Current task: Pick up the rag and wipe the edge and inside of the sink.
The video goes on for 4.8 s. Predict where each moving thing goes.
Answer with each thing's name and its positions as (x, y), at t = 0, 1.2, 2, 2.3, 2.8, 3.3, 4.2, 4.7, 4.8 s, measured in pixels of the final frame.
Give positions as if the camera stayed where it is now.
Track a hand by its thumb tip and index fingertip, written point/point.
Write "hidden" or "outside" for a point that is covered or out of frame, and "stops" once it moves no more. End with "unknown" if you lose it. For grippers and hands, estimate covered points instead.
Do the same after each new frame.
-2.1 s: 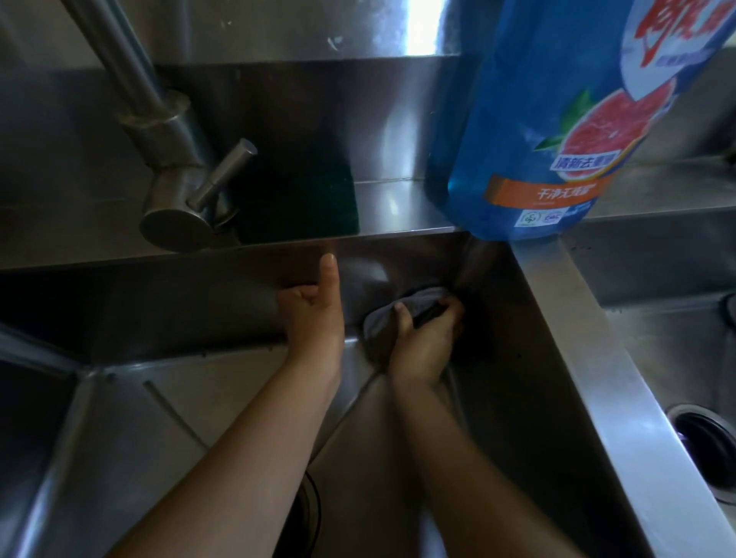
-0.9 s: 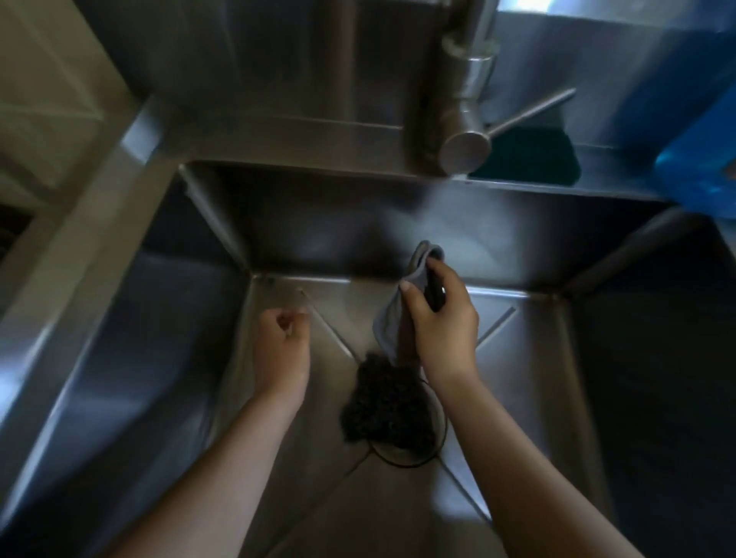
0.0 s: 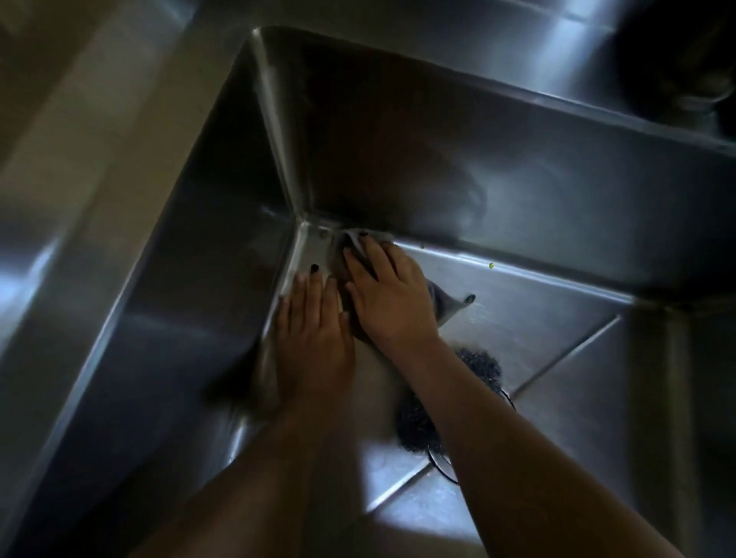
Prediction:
gray cloth rag: (391, 282) (464, 294) (522, 316) (527, 331) (573, 420) outside outside outside outside
left hand: (336, 310)/(323, 287) (346, 314)/(323, 285) (349, 316)/(324, 286) (347, 313)/(325, 274) (417, 346)/(402, 315) outside/(703, 364) outside outside outside
right hand: (351, 283)/(353, 262) (442, 298)/(447, 276) (514, 317)/(521, 292) (522, 342)/(522, 309) (594, 409)/(585, 374) outside outside outside outside

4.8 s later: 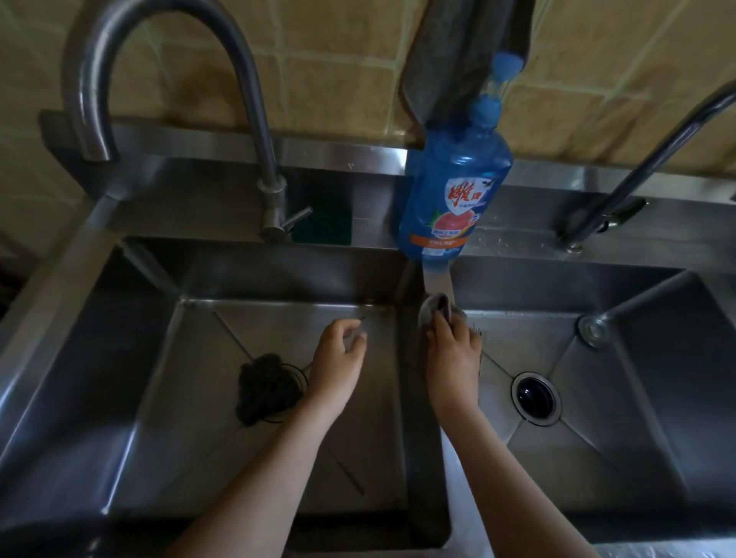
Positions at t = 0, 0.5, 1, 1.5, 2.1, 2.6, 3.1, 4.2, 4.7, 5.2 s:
gray cloth rag: (435, 313) (427, 278) (430, 313) (373, 335) (391, 307) (403, 287) (413, 329) (408, 307) (410, 343) (417, 392)
left hand: (361, 331)/(360, 319) (365, 324)/(363, 315) (363, 291)/(363, 282) (371, 239)/(379, 226) (374, 247)/(380, 249) (371, 249)/(381, 245) (374, 250)/(386, 243) (383, 258)/(384, 244) (399, 278)/(401, 260) (432, 332)/(440, 315)
right hand: (435, 336)/(435, 308) (420, 292)/(427, 273) (427, 329)/(431, 307) (386, 334)/(401, 347) unknown

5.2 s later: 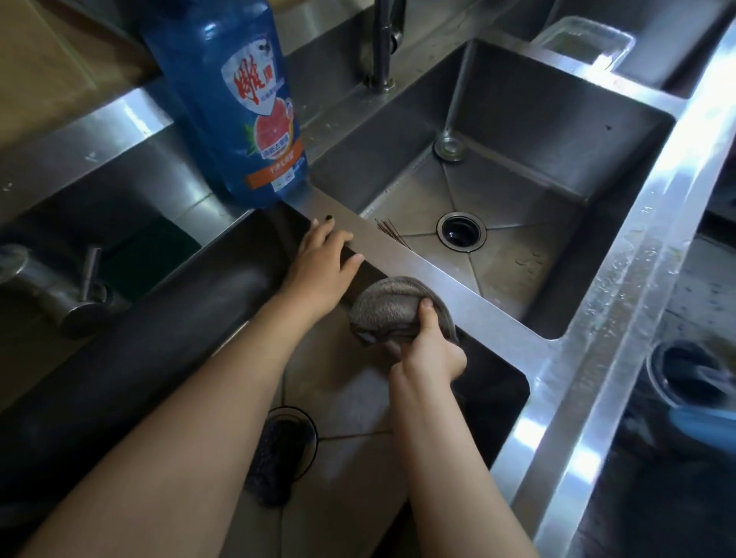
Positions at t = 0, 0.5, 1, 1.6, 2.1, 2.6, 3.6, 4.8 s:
gray cloth rag: (396, 311) (441, 342) (437, 357) (353, 388) outside outside outside outside
left hand: (356, 251)/(348, 232) (362, 263)/(347, 230) (345, 265)/(343, 244) (199, 433)/(194, 406) outside outside outside outside
right hand: (418, 298)/(426, 319) (465, 330)/(466, 349) (461, 335)/(470, 339) (367, 354)/(346, 339) outside outside outside outside

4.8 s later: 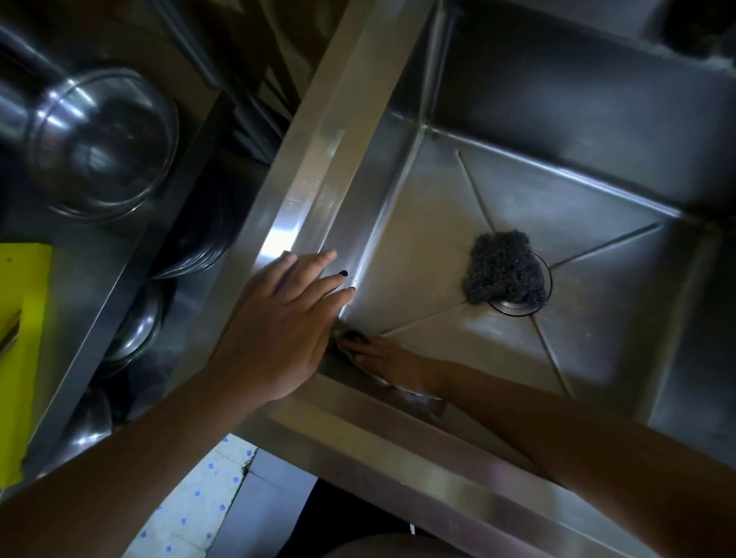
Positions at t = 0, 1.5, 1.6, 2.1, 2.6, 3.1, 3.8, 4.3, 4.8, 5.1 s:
gray cloth rag: (359, 347) (457, 392) (453, 389) (445, 387) (491, 426) (440, 385) (540, 437) (647, 481) (554, 438) (507, 408)
left hand: (325, 313)/(346, 288) (435, 379)/(402, 378) (434, 378)/(397, 376) (445, 395)/(410, 382) (449, 402)/(397, 384) (436, 377)/(405, 378) (455, 389)/(408, 377) (614, 479)/(529, 423) (623, 468)/(558, 432) (612, 464)/(546, 433)
right hand: (353, 355)/(356, 373) (470, 415)/(441, 387) (460, 409)/(434, 381) (451, 401)/(445, 416) (490, 428)/(455, 406) (436, 398)/(443, 422) (535, 432)/(505, 406) (628, 468)/(587, 436) (568, 454)/(528, 425) (514, 426)/(488, 411)

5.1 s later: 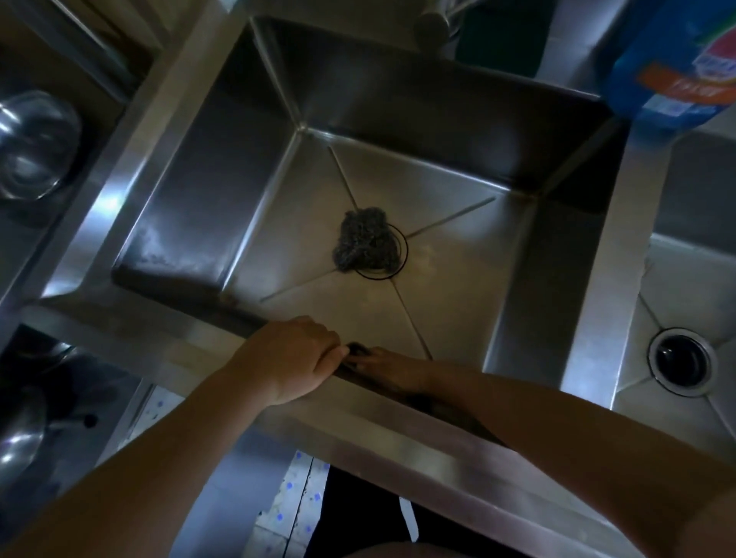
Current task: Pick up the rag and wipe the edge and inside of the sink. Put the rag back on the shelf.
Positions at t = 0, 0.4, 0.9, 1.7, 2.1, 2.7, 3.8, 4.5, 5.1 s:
gray cloth rag: (359, 354) (373, 358) (406, 380) (399, 370) (418, 377) (433, 337) hidden hidden hidden
left hand: (344, 343)/(342, 348) (343, 346)/(345, 342) (342, 344)/(338, 348) (338, 343)/(339, 346) (346, 338)/(340, 344) (311, 305)/(313, 317) unknown
right hand: (355, 365)/(350, 362) (369, 368)/(360, 361) (407, 391)/(382, 377) (396, 376)/(389, 369) (409, 389)/(389, 379) (417, 309)/(394, 291) unknown

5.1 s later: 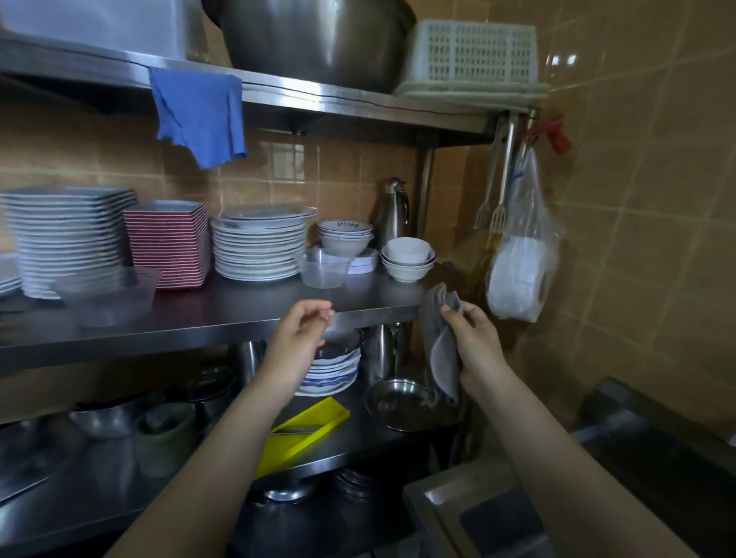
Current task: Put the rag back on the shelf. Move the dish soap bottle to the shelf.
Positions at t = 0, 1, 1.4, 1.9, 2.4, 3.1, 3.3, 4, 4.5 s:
gray cloth rag: (440, 343) (429, 288) (418, 290) (425, 301) (422, 311) (426, 309) (426, 309) (426, 309) hidden
left hand: (326, 311)/(333, 305) (408, 249)/(409, 253) (413, 251)/(413, 256) (398, 270)/(400, 270) (393, 281)/(390, 283) (403, 251)/(403, 246) (420, 257)/(421, 251) (634, 366)/(637, 349) outside
right hand: (441, 305)/(440, 302) (421, 259)/(434, 250) (414, 262)/(417, 256) (436, 264)/(438, 264) (426, 280)/(431, 279) (449, 253)/(464, 252) (475, 264)/(492, 262) outside outside

